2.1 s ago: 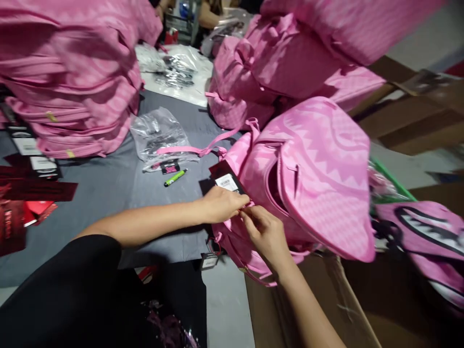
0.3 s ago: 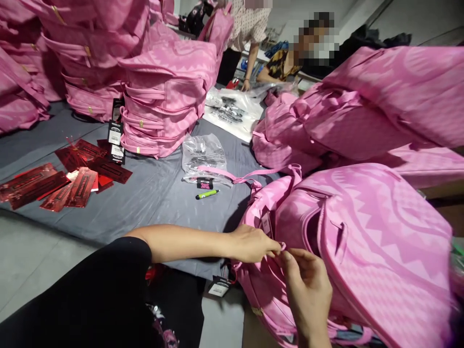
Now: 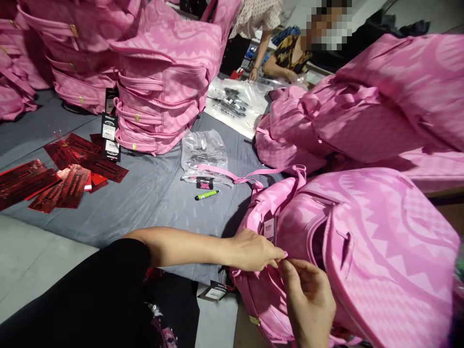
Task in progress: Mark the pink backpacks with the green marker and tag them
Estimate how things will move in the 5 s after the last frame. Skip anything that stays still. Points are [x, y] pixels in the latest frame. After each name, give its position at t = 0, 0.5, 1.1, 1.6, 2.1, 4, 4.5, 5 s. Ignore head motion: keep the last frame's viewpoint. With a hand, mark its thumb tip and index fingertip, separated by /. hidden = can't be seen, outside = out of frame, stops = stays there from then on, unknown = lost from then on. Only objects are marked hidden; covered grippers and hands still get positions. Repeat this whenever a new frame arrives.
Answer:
green marker: [207, 195] [207, 195] [207, 195] [199, 194] [317, 237] [196, 337] [190, 277] [203, 284]
pink shark-print backpack: [362, 251] [358, 247] [354, 257] [354, 257] [366, 263] [122, 274] [140, 279] [154, 244]
left hand: [277, 265]/[277, 261] [271, 264]/[276, 261] [214, 204]/[222, 190] [203, 182]/[207, 176] [234, 217]/[238, 200] [73, 245]/[65, 217] [166, 254]/[179, 241] [207, 264]/[200, 247]
right hand: [285, 262]/[292, 262] [281, 259]/[288, 261] [244, 233]/[245, 213] [206, 194]/[206, 191] [320, 250]/[332, 252] [190, 337]/[195, 341] [172, 265]/[178, 250] [199, 269]/[208, 257]

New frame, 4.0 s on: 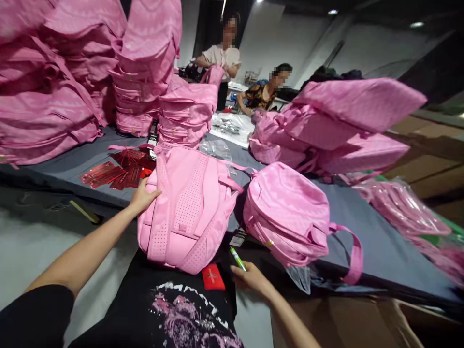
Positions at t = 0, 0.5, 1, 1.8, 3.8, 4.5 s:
green marker: [238, 259] [231, 201] [237, 223] [237, 217] hidden [248, 204]
pink shark-print backpack: [187, 208] [202, 202] [201, 196] [203, 188] [196, 187] [201, 185]
left hand: [161, 188]/[152, 177] [215, 187]/[220, 184] [237, 204]/[230, 198] [232, 190]/[228, 189] [226, 200]/[227, 189] [227, 195]/[224, 197]
right hand: [234, 255]/[237, 260] [220, 190]/[219, 190] [232, 214]/[236, 209] [233, 210]/[237, 204] unknown

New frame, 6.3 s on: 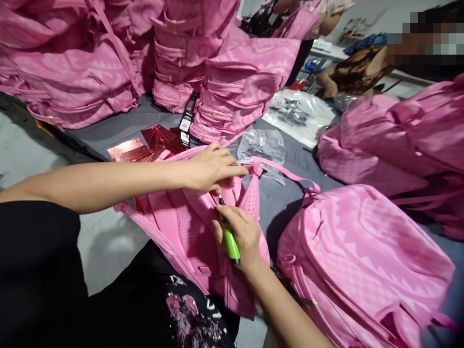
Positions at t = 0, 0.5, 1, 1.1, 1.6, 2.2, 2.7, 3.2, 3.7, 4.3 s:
green marker: [229, 235] [242, 214] [237, 197] [242, 203] [235, 197] [231, 197] [226, 193] [226, 190] [221, 182] [223, 184]
pink shark-print backpack: [199, 227] [209, 216] [212, 218] [213, 217] [210, 215] [209, 214] [207, 214] [208, 214] [208, 212] [206, 209]
left hand: [221, 190]/[246, 172] [223, 189]/[256, 168] [228, 182]/[246, 166] [225, 181]/[243, 166] [225, 180]/[242, 168] [221, 180]/[243, 167] [214, 166]/[236, 156] [207, 172]/[234, 152] [210, 167]/[232, 155] [212, 165]/[232, 155]
right hand: [216, 220]/[212, 209] [232, 207]/[234, 197] [231, 196]/[227, 192] [231, 198]/[227, 195] [231, 197]/[222, 190] [227, 196]/[222, 190] [222, 190]/[218, 181] [221, 188]/[218, 180] [218, 181]/[215, 175] [216, 179]/[213, 174]

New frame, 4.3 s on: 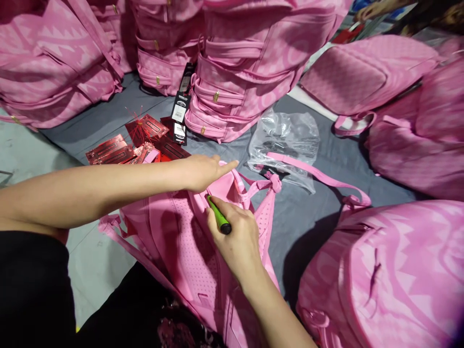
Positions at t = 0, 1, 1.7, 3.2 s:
green marker: [218, 215] hidden [296, 244] [204, 187]
pink shark-print backpack: [194, 246] [192, 243] [187, 280] [189, 261]
small black label with pink logo: [271, 173] [275, 170] [284, 180] hidden
left hand: [206, 179]/[236, 162] [205, 175]/[235, 162] [283, 177]/[259, 191] [182, 188]/[180, 164]
right hand: [208, 207]/[205, 196] [272, 171]/[270, 175] [308, 211]/[293, 187] [199, 191]/[201, 188]

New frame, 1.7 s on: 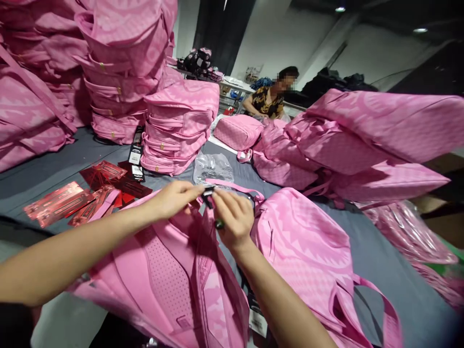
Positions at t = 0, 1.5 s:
green marker: [218, 223] [166, 209]
left hand: [201, 189]/[196, 200] [149, 214]/[145, 196]
right hand: [218, 204]/[210, 194] [163, 212]/[164, 211]

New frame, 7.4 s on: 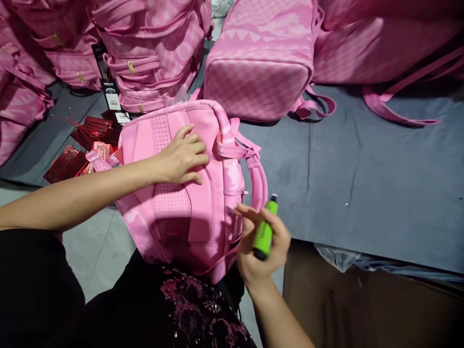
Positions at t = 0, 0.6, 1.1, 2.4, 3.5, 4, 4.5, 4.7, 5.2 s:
green marker: [265, 229] [255, 199] [243, 192] [250, 223] [240, 235] [238, 216] [231, 204] [229, 203] [228, 202]
pink shark-print backpack: [181, 189] [178, 178] [181, 172] [182, 202] [212, 247] [215, 233] [214, 227] stops
left hand: [206, 184]/[202, 167] [205, 176]/[204, 181] [210, 172]/[208, 180] [200, 173]/[201, 163] [208, 198]/[238, 158] [211, 185]/[232, 154] stops
right hand: [244, 222]/[256, 209] [230, 185]/[231, 185] [223, 182]/[224, 185] [224, 206]/[223, 192] [222, 234]/[225, 209] [225, 214]/[216, 203] [225, 205]/[213, 197] [222, 204]/[212, 197] [221, 200]/[212, 197]

